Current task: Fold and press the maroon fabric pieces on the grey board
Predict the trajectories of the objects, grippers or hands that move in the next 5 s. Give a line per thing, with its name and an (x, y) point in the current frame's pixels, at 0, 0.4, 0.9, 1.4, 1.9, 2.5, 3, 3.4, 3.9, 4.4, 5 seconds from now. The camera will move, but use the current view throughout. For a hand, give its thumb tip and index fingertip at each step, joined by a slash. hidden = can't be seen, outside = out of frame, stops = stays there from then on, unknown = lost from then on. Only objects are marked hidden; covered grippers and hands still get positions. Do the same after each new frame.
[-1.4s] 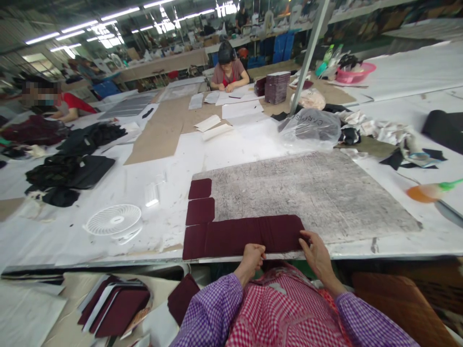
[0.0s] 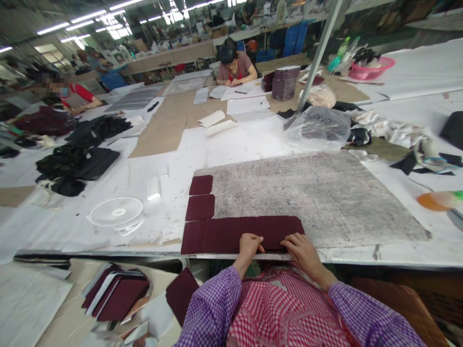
left hand: (262, 234)/(262, 243) (262, 239)/(262, 244) (262, 239)/(262, 243) (258, 236)/(261, 235) (261, 243)/(263, 245) (267, 246)/(268, 253) (265, 247)/(268, 253) (265, 240)/(265, 244) (267, 229)/(266, 235) stops
right hand: (286, 245)/(280, 244) (287, 245)/(281, 245) (288, 246)/(281, 245) (285, 249)/(281, 246) (292, 241)/(289, 240) (294, 239)/(291, 239) (292, 239)/(288, 240) (292, 238)/(288, 238) (293, 236)/(289, 236) stops

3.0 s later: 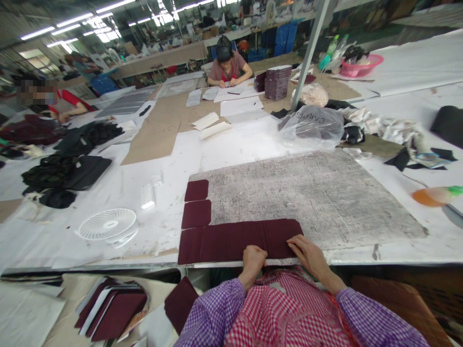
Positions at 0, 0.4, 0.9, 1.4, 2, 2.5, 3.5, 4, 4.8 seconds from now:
left hand: (264, 254)/(267, 259) (263, 247)/(264, 250) (266, 234)/(265, 241) (268, 237)/(269, 243) (266, 238)/(267, 241) (255, 229)/(255, 234) (268, 244)/(272, 230) (273, 242)/(273, 224) (172, 286)/(168, 280)
right hand: (291, 245)/(287, 245) (291, 243)/(287, 243) (291, 241)/(288, 241) (293, 240)/(289, 240) (291, 238)/(287, 239) (290, 241)/(286, 241) (269, 232)/(264, 223) (285, 228)/(284, 213) (252, 241)/(243, 225)

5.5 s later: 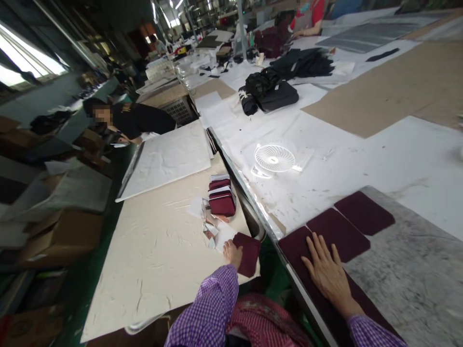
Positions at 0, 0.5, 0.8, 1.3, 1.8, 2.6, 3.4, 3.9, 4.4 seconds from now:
stack of maroon fabric pieces: (247, 254) (247, 255) (239, 249) (253, 268) (283, 314) outside outside outside outside
left hand: (240, 244)/(234, 241) (242, 246)/(238, 242) (237, 242)/(235, 239) (241, 265)/(229, 246) (261, 306)/(277, 292) outside outside outside outside
right hand: (305, 257)/(309, 237) (282, 224)/(284, 210) (280, 221)/(283, 207) (251, 273)/(253, 250) (318, 337)/(356, 280) outside/(306, 332) outside/(338, 344) outside outside/(334, 333)

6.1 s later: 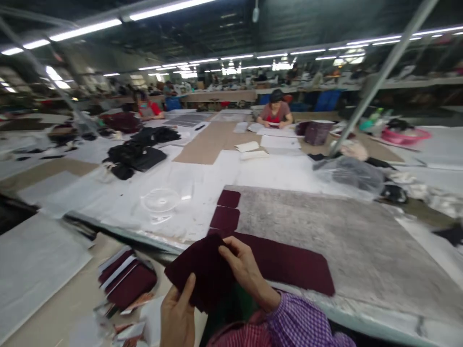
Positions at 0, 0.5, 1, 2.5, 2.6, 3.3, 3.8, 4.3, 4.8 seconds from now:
stack of maroon fabric pieces: (203, 273) (339, 289) (328, 274) stops
left hand: (198, 272)/(196, 267) (319, 289)/(321, 293) (317, 278)/(326, 287) (313, 273)/(313, 261) (313, 272)/(313, 260) (313, 274)/(312, 261) (312, 273)/(312, 262) (305, 265)/(306, 256) (301, 262)/(304, 253)
right hand: (221, 247)/(218, 250) (330, 258)/(326, 259) (314, 252)/(312, 253) (318, 253)/(316, 248) (324, 253)/(322, 247) (303, 250)/(302, 248) (309, 252)/(306, 248) (322, 256)/(325, 255) (322, 256)/(323, 254)

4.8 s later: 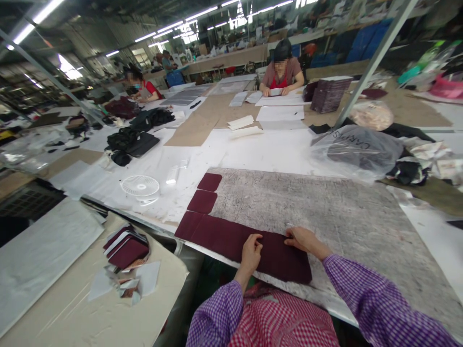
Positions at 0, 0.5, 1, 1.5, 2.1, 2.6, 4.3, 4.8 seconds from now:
left hand: (259, 247)/(264, 238) (270, 253)/(267, 240) (270, 252)/(262, 236) (269, 252)/(258, 240) (256, 254)/(260, 263) (270, 262)/(264, 264) unknown
right hand: (286, 241)/(289, 238) (286, 242)/(291, 240) (280, 242)/(277, 235) (269, 240)/(262, 232) (270, 239)/(263, 232) (271, 239)/(258, 238) (284, 241)/(291, 245) (278, 242)/(283, 246)

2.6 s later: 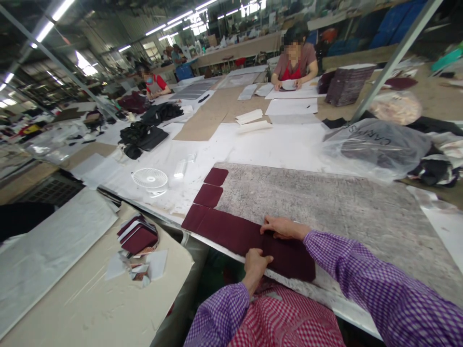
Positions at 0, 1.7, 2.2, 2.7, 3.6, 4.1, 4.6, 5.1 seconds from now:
stack of maroon fabric pieces: (289, 255) (299, 257) (288, 259) stops
right hand: (276, 235)/(263, 234) (289, 238)/(296, 242) (282, 239)/(288, 243) (282, 238)/(288, 240) (283, 238)/(288, 238) (283, 237)/(286, 234) (282, 236)/(281, 237) (285, 255)/(278, 251)

